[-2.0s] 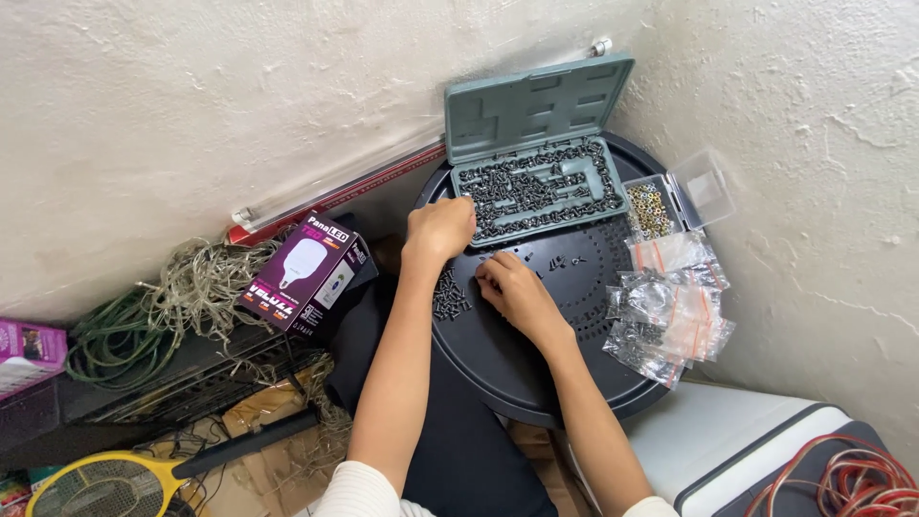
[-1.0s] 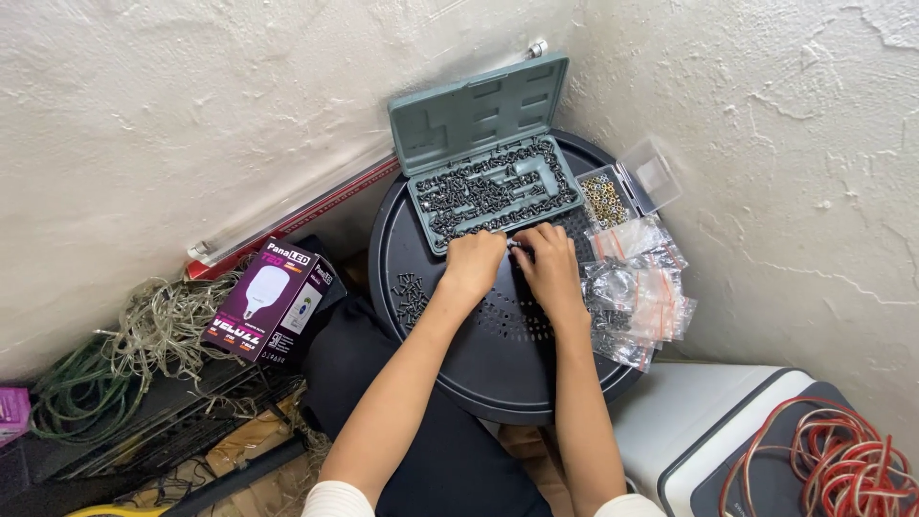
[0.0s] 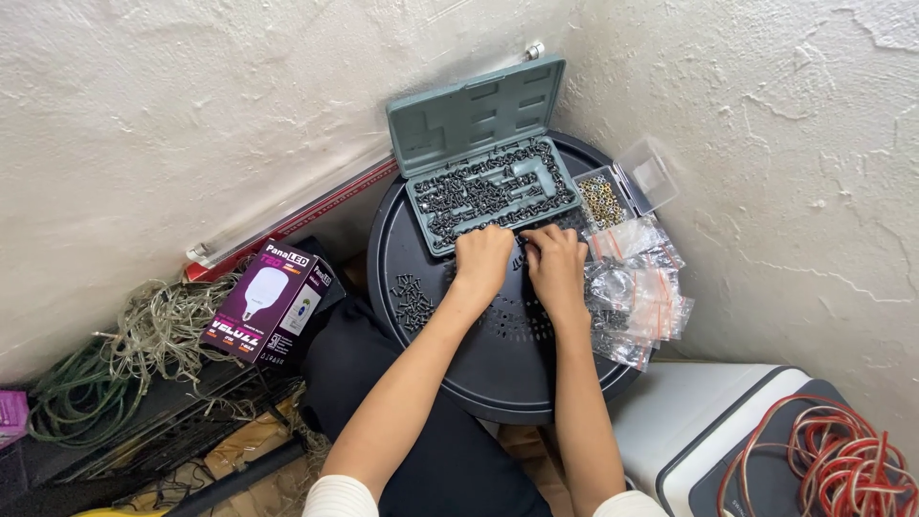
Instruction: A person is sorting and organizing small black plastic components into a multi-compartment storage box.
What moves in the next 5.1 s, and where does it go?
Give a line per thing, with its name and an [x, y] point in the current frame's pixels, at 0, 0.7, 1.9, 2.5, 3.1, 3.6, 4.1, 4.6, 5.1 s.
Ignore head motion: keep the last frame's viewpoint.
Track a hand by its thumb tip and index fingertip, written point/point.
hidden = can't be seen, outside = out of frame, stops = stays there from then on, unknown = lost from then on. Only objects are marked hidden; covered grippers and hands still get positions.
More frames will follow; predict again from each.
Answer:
small clear zip bag: [623, 240] [623, 240] [623, 240] [623, 240] [614, 238] [614, 240] [598, 206] [522, 221] [529, 215]
left hand: [491, 246]/[497, 249] [498, 244]/[504, 243] [517, 264]/[507, 245] [504, 253]/[511, 238] [518, 256]/[524, 239] [533, 255]/[532, 244] [528, 239]/[530, 231] [514, 217]/[514, 220] [525, 225]/[523, 226]
right hand: [530, 249]/[521, 240] [526, 250]/[517, 247] [545, 246]/[538, 241] [558, 252]/[546, 247] [608, 258]/[620, 242] [627, 253]/[628, 249] [611, 222]/[618, 220] [524, 231]/[537, 228] [528, 229]/[535, 236]

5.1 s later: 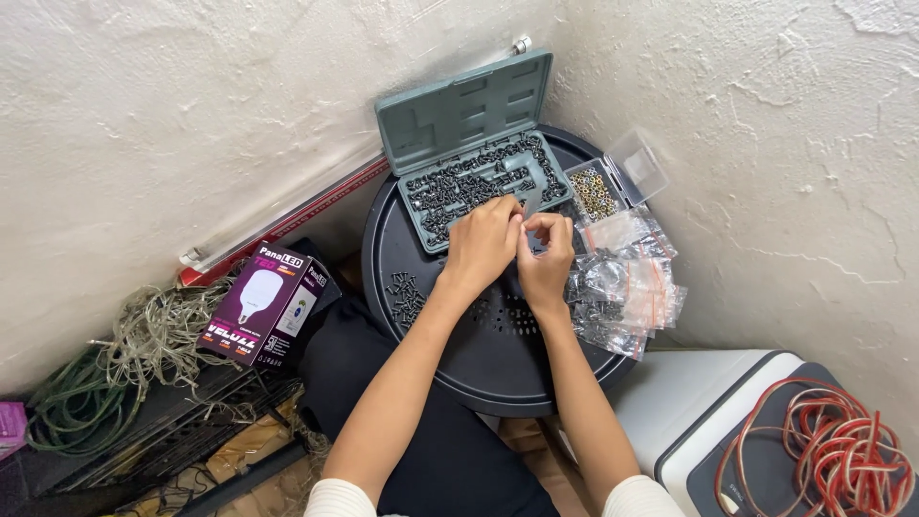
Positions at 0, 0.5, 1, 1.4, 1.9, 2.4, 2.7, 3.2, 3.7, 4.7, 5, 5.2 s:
small clear zip bag: [523, 210] [542, 206] [530, 206] [534, 202] [522, 203] [504, 195] [521, 199] [514, 198] [518, 192] [525, 199] stops
left hand: [519, 219]/[516, 220] [522, 225]/[516, 226] [517, 223]/[510, 223] [517, 225]/[512, 223] [513, 223]/[508, 222] [513, 210]/[502, 218] [507, 200]/[501, 201] [492, 182]/[492, 191] [479, 171]/[485, 190] [528, 216]/[531, 166] [524, 227]/[534, 188] [525, 230]/[530, 191]
right hand: [522, 223]/[529, 231] [527, 225]/[532, 255] [519, 222]/[526, 224] [536, 221]/[542, 208] [526, 225]/[521, 224] [515, 231]/[509, 223] [522, 223]/[519, 216] [525, 219]/[521, 211] [529, 218]/[533, 215] [526, 220]/[529, 214] stops

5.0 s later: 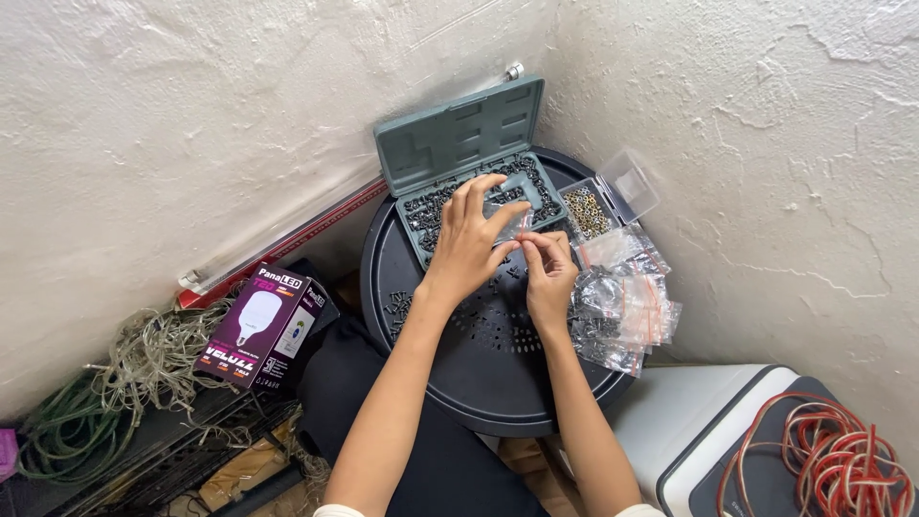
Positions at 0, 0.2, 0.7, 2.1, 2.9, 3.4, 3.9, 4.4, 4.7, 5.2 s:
small clear zip bag: [511, 220] [513, 224] [518, 248] [517, 248] [471, 206] [477, 212] [502, 227] [523, 254] [519, 247] [454, 205]
small black component: hidden hidden hidden hidden hidden [509, 262] [541, 236] [551, 240] hidden hidden
left hand: [516, 247]/[525, 209] [517, 249]/[521, 212] [525, 261]/[522, 239] [539, 241]/[539, 232] [445, 192]/[486, 178] [455, 196]/[495, 184] [495, 215]/[526, 206] [535, 247]/[548, 243] [527, 237]/[547, 231] [424, 195]/[463, 174]
right hand: [521, 239]/[516, 234] [522, 239]/[514, 235] [549, 237]/[517, 238] [556, 236]/[557, 234] [518, 258]/[516, 251] [510, 265]/[505, 265] [541, 241]/[543, 242] [551, 244]/[573, 258] [548, 252]/[577, 253] [562, 248]/[577, 244]

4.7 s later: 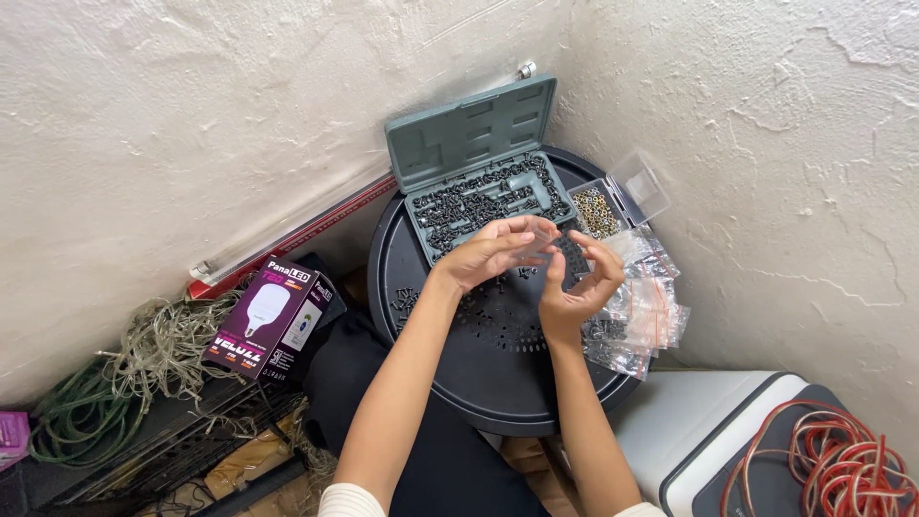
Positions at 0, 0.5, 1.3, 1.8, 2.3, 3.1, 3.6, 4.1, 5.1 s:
small clear zip bag: [528, 244] [464, 202] [512, 232] [519, 237] [522, 239] [508, 218] [495, 207] [499, 209] [531, 249]
left hand: [537, 235]/[556, 229] [435, 190]/[474, 170] [506, 217]/[543, 214] [517, 222]/[549, 221] [522, 226]/[553, 223] [496, 199]/[532, 188] [479, 188]/[509, 171] [486, 190]/[515, 174] [545, 236]/[559, 234]
right hand: [558, 250]/[586, 251] [571, 247]/[586, 243] [516, 253]/[510, 244] [510, 255]/[508, 257] [511, 253]/[513, 252] [559, 237]/[553, 234] [527, 254]/[521, 247] [514, 266]/[511, 265] [559, 240]/[556, 232]

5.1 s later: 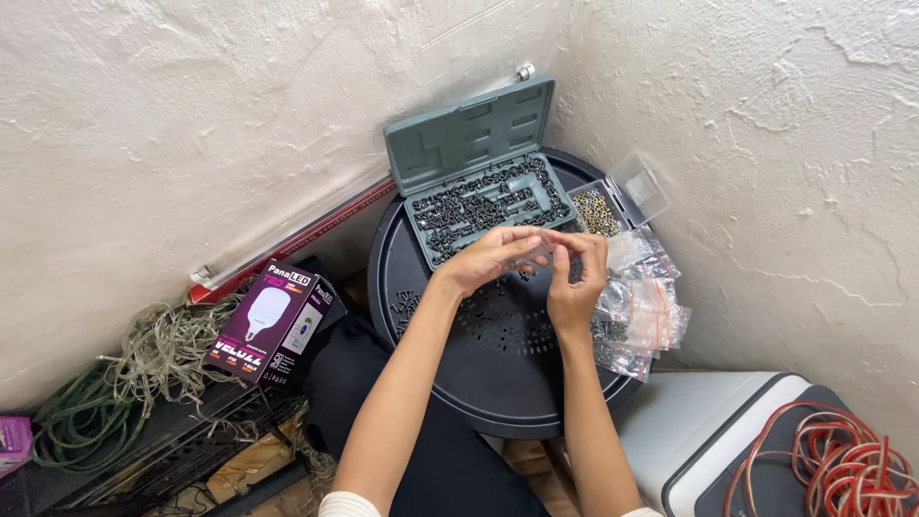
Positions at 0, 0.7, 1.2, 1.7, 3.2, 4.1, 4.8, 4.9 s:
small clear zip bag: [530, 251] [519, 240] [508, 228] [508, 227] [524, 244] [532, 249] [508, 221] [508, 221]
small black component: hidden hidden hidden [509, 273] [577, 236] [572, 239] hidden hidden
left hand: [544, 238]/[558, 236] [523, 214]/[549, 212] [508, 203]/[535, 201] [508, 203]/[535, 199] [536, 223]/[557, 223] [544, 232]/[565, 230] [497, 199]/[531, 190] [495, 200]/[531, 190]
right hand: [558, 242]/[555, 234] [534, 252]/[535, 243] [512, 289]/[505, 281] [509, 282]/[508, 276] [571, 239]/[585, 238] [583, 238]/[575, 241] [534, 276]/[536, 269] [535, 277]/[536, 272]

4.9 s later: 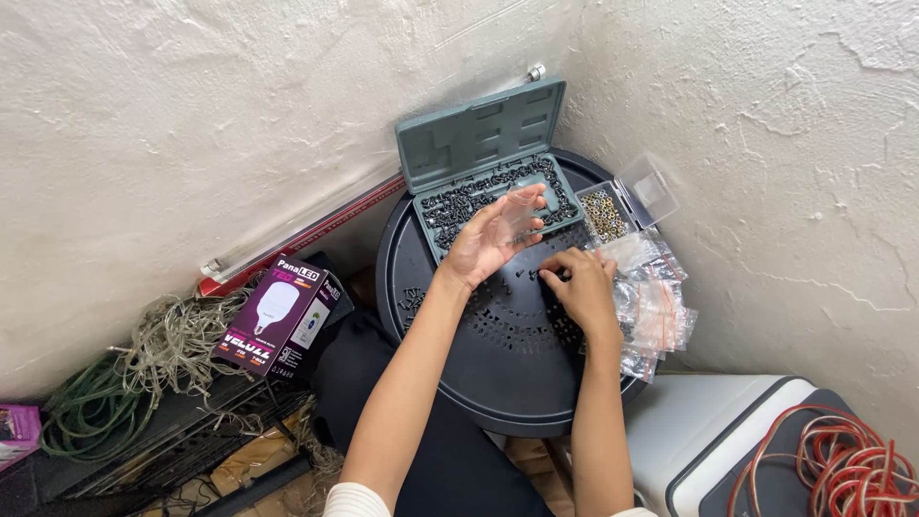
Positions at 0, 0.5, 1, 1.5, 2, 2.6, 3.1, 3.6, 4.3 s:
small clear zip bag: [514, 218] [527, 245] [538, 248] [483, 206] [513, 218] [550, 253] [536, 242] [508, 216] [529, 237]
small black component: [541, 271] [579, 233] [571, 235] hidden hidden hidden hidden hidden hidden
small black component: hidden hidden hidden hidden [520, 267] [583, 237] hidden hidden hidden
left hand: [503, 197]/[538, 189] [539, 224]/[560, 226] [546, 228]/[569, 231] [457, 184]/[496, 165] [497, 199]/[535, 182] [561, 253]/[579, 239] [541, 234]/[562, 218] [490, 201]/[524, 177] [535, 224]/[558, 210]
right hand: [540, 275]/[541, 270] [578, 236]/[581, 235] [577, 236]/[576, 231] [535, 261]/[532, 252] [523, 272]/[519, 268] [582, 240]/[587, 235] [588, 235]/[587, 223] [496, 288]/[501, 279] [551, 247]/[557, 245]

